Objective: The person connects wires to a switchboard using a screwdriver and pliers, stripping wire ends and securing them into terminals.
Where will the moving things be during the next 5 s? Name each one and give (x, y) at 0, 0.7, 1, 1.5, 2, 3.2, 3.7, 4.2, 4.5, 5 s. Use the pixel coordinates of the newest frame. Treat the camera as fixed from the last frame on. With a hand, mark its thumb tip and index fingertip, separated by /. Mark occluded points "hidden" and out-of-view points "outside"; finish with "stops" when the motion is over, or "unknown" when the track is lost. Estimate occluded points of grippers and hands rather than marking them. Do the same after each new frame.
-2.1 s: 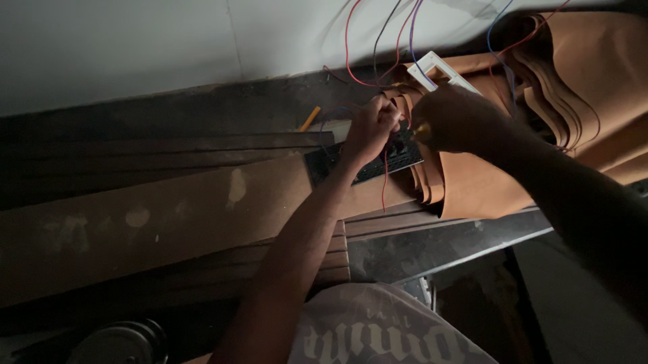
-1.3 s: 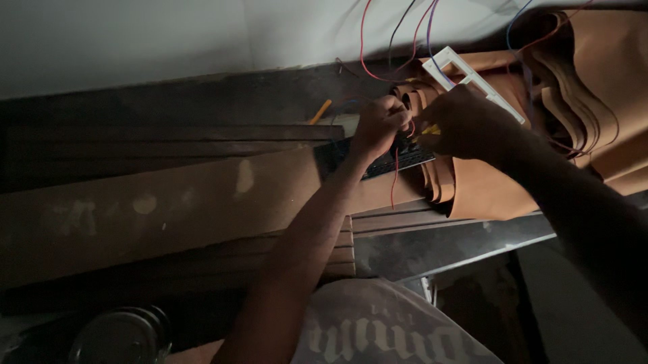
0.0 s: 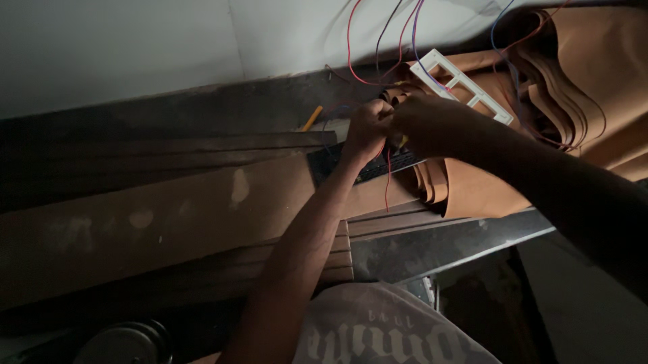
yellow screwdriver: (401, 140) (408, 140) (407, 135) (414, 130) (412, 133) (412, 131) (407, 128) (406, 134) (404, 131) (405, 138)
short red jumper wire: (389, 172) (388, 172) (388, 173) (386, 173) (386, 176) (385, 177) (384, 179) (383, 180) stops
left hand: (401, 117)/(393, 117) (400, 115)/(393, 118) (403, 115)/(394, 120) (399, 117)/(395, 120) (401, 126)/(392, 128) (398, 129)/(395, 132) (396, 129)/(395, 129) (394, 135)/(391, 135) stops
right hand: (407, 145)/(400, 143) (414, 143)/(407, 139) (408, 146)/(402, 140) (415, 143)/(414, 132) (403, 143)/(402, 136) (399, 139)/(402, 134) (401, 140)/(405, 136) (399, 140)/(400, 139) (399, 145)/(400, 140) (398, 143)/(405, 143)

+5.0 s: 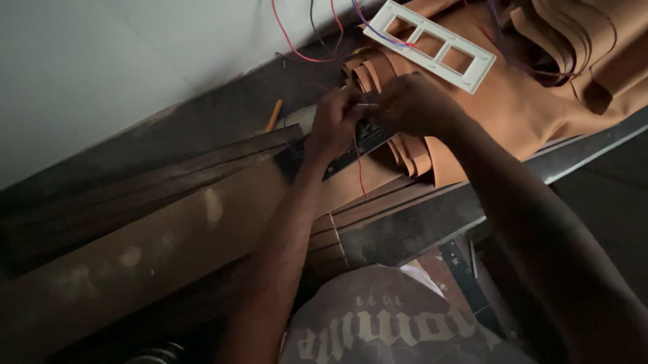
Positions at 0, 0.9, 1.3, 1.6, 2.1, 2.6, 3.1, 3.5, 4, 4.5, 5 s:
yellow screwdriver: (375, 106) (390, 142) (382, 150) (372, 154) (380, 145) (388, 135) (384, 134) (386, 135) (399, 133) (387, 114) (383, 107)
short red jumper wire: (359, 160) (358, 159) (361, 165) (367, 124) (360, 162) (360, 156) (360, 158) (360, 161) (362, 157) (364, 152) (365, 151)
right hand: (366, 114)/(377, 110) (374, 151)/(377, 142) (362, 162)/(370, 134) (368, 163)/(366, 129) (377, 160)/(385, 140) (386, 141)/(386, 138) (383, 139)/(388, 138) (383, 139)/(386, 135) (391, 144)/(395, 133) (379, 124)/(380, 111) (379, 115)/(380, 108)

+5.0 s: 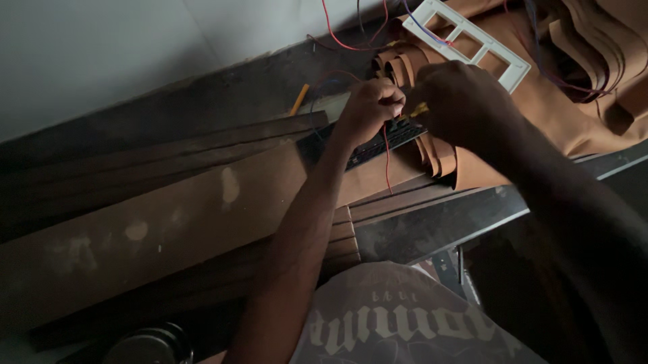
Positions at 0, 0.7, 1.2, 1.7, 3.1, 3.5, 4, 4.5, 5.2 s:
yellow screwdriver: (418, 109) (403, 109) (400, 113) (403, 113) hidden (408, 108) (404, 103) hidden hidden
left hand: (400, 107)/(398, 108) (394, 106)/(381, 106) (409, 94)/(406, 95) (409, 95)/(404, 103) (399, 104)/(390, 106) (396, 101)/(381, 107) (398, 97)/(386, 99) (405, 102)/(393, 103) (415, 99)/(389, 99)
right hand: (413, 116)/(414, 109) (405, 119)/(414, 99) (406, 117)/(397, 105) (416, 114)/(404, 104) (402, 116)/(421, 104) (404, 123)/(408, 103) (405, 116)/(414, 98) (401, 115)/(409, 96) (401, 110)/(415, 95)

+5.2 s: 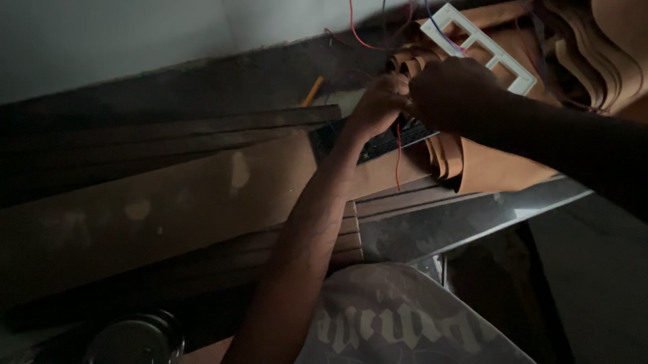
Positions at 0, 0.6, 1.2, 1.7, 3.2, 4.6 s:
yellow screwdriver: hidden (423, 114) hidden hidden (438, 99) hidden
long red wire: (353, 29) (353, 29) (353, 29) (353, 29) (353, 29) outside
short red jumper wire: (400, 152) (402, 151) (401, 152) (399, 150) (395, 150) (411, 128)
left hand: (423, 107)/(398, 105) (412, 106)/(397, 106) (419, 91)/(415, 98) (398, 87)/(419, 80) (417, 101)/(410, 103) (352, 33)/(329, 23)
right hand: (412, 115)/(426, 102) (424, 120)/(424, 106) (430, 122)/(428, 109) (430, 119)/(441, 111) (434, 117)/(445, 108) (442, 118)/(453, 110)

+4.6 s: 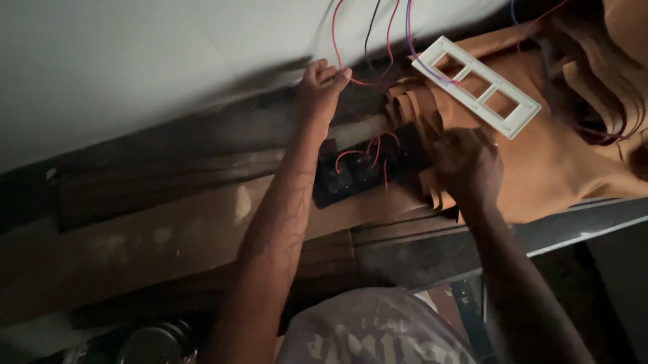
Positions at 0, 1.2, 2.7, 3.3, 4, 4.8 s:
long red wire: (336, 45) (361, 81) (373, 69) (362, 77) (326, 49) (343, 33)
left hand: (347, 68)/(329, 59) (312, 167)/(318, 155) (383, 225)/(384, 214) (380, 189)/(380, 189) (366, 101)/(377, 94) (361, 95)/(363, 97)
right hand: (436, 144)/(446, 136) (389, 37)/(363, 29) (391, 216)/(399, 230) (413, 193)/(408, 206) (429, 177)/(420, 167) (543, 246)/(536, 242)

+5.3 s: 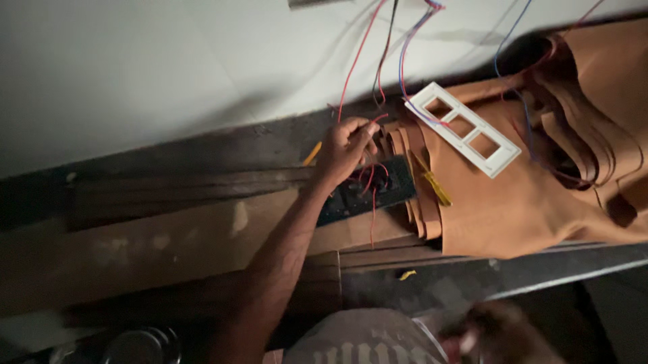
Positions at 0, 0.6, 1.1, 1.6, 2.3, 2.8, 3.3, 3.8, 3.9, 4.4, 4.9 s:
red-handled pliers: hidden (416, 204) (394, 163) (384, 149) (383, 148) (387, 150) (389, 152) (392, 149) (391, 147) (393, 147) (407, 123)
long red wire: (351, 71) (346, 64) (345, 62) (343, 59) (342, 59) (342, 61) (343, 61) (341, 60) (338, 58) (360, 59) (356, 60)
left hand: (372, 128)/(376, 130) (359, 125)/(364, 121) (357, 121)/(358, 123) (356, 122)/(354, 123) (361, 125)/(354, 123) (362, 129)/(359, 122) (364, 130)/(360, 129) (369, 127)/(368, 131) (381, 144)/(367, 138) (365, 135)/(356, 139) (375, 117)/(349, 133)
right hand: (465, 331)/(461, 330) (399, 254)/(382, 220) (404, 179)/(386, 161) (379, 180)/(375, 183) (383, 173)/(386, 171) (388, 175)/(396, 172) (395, 172)/(402, 164) (392, 172)/(392, 165) (393, 172)/(398, 170) (398, 155)/(411, 173) (402, 144)/(404, 158)

